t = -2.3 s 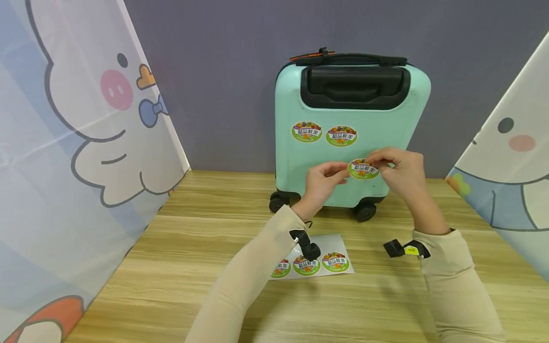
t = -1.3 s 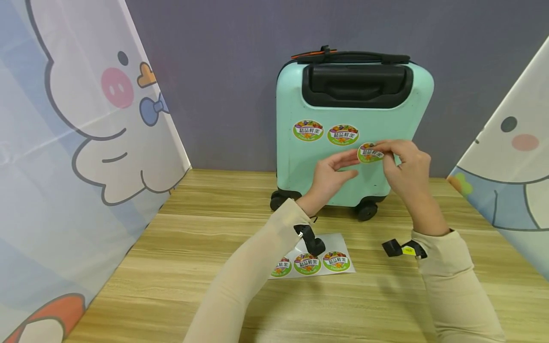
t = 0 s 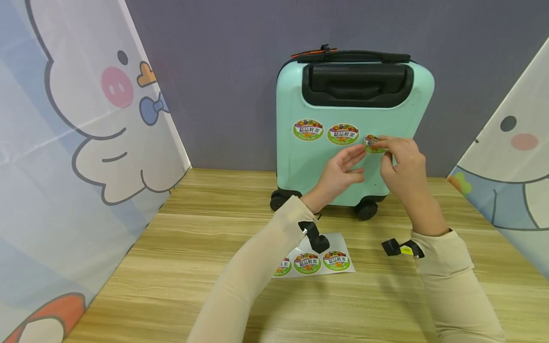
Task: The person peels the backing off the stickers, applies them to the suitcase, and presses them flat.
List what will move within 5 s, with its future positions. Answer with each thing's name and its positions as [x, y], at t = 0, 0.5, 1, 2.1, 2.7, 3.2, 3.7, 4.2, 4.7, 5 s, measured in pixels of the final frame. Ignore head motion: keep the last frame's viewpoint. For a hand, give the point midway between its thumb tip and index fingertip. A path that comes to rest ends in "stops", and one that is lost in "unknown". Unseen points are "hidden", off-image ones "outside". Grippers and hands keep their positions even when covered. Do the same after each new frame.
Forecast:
left hand: [368, 160] [364, 162] [362, 161] [361, 162] [361, 161] [352, 163] [349, 165] [348, 167] stops
right hand: [389, 147] [387, 148] [388, 147] [395, 144] [394, 145] [395, 140] [381, 133] [374, 146] [393, 147] [400, 147]

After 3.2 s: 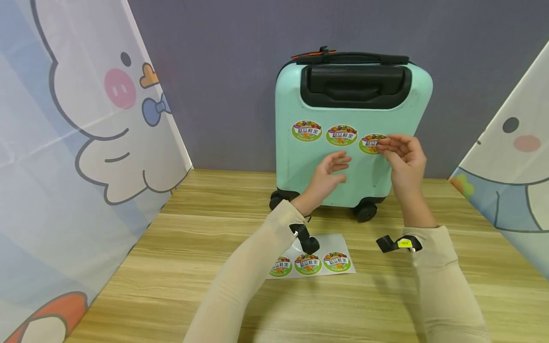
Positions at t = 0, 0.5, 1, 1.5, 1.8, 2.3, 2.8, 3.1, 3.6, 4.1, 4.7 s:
left hand: [351, 164] [348, 166] [347, 167] [344, 168] [343, 169] [338, 171] [332, 181] [328, 187] [318, 191] [307, 200] [292, 216]
right hand: [393, 141] [379, 135] [372, 147] [392, 148] [399, 148] [401, 152] [386, 164] [378, 172] [361, 184] [342, 197] [323, 220]

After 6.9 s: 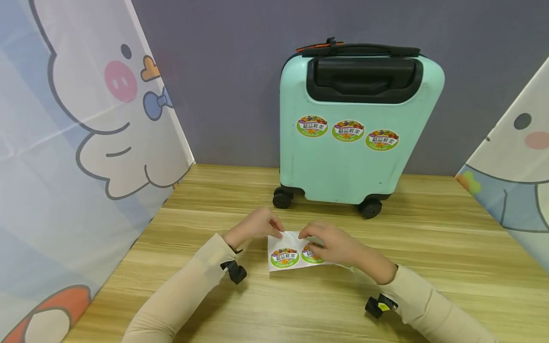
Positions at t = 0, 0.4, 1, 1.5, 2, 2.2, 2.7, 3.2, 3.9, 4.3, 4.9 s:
oval fruit sticker: [284, 257] [296, 251] [305, 242] [313, 242] [311, 241] [309, 241] [310, 238] [309, 239] [309, 239] [315, 234] [315, 235]
white sticker backing sheet: [311, 250] [313, 242] [319, 229] [327, 225] [327, 223] [325, 224] [321, 224] [320, 226] [320, 229] [324, 224] [326, 228]
left hand: [281, 239] [291, 228] [299, 215] [302, 215] [303, 213] [302, 211] [302, 211] [304, 210] [306, 210] [305, 215] [304, 209]
right hand: [304, 247] [303, 250] [302, 241] [304, 238] [304, 237] [305, 237] [309, 236] [310, 235] [311, 236] [316, 229] [310, 230]

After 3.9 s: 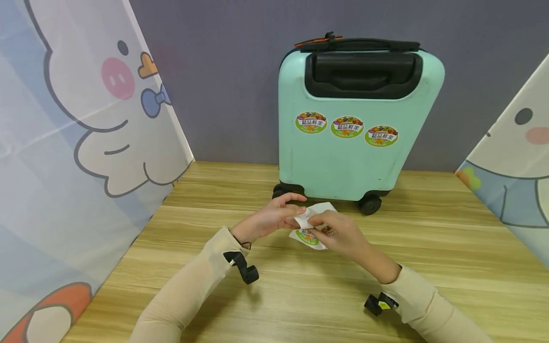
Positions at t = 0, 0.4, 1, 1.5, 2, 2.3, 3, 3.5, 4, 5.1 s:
oval fruit sticker: [308, 236] [314, 231] [313, 232] [314, 237] [315, 237] [312, 239] [311, 239] [311, 238] [315, 239] [319, 239]
white sticker backing sheet: [319, 226] [323, 221] [325, 226] [332, 234] [335, 237] [337, 251] [338, 250] [335, 244] [331, 241] [327, 242]
left hand: [305, 207] [304, 212] [303, 206] [305, 209] [302, 208] [301, 209] [296, 209] [293, 209] [291, 212] [283, 219]

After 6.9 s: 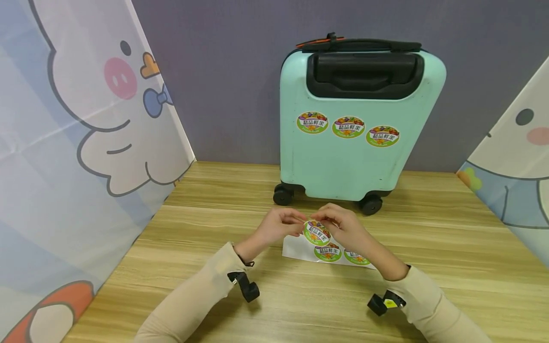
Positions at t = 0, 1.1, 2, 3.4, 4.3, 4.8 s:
oval fruit sticker: [317, 232] [318, 232] [314, 224] [308, 199] [309, 179] [309, 170]
left hand: [306, 226] [307, 229] [304, 223] [296, 198] [297, 181] [296, 173]
right hand: [317, 223] [319, 223] [320, 222] [317, 198] [319, 178] [317, 168]

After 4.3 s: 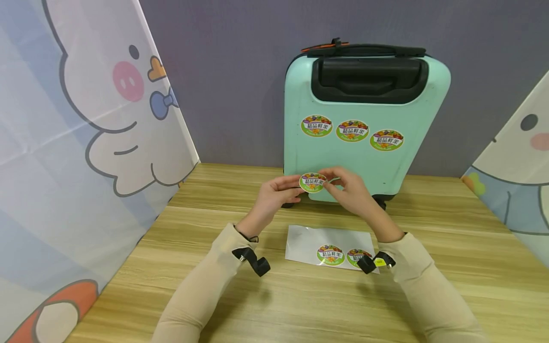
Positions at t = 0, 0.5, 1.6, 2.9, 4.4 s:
oval fruit sticker: [313, 182] [313, 173] [312, 157] [313, 151] [314, 151]
left hand: [301, 184] [300, 175] [300, 161] [294, 156] [291, 157]
right hand: [322, 180] [321, 171] [320, 160] [318, 161] [321, 154]

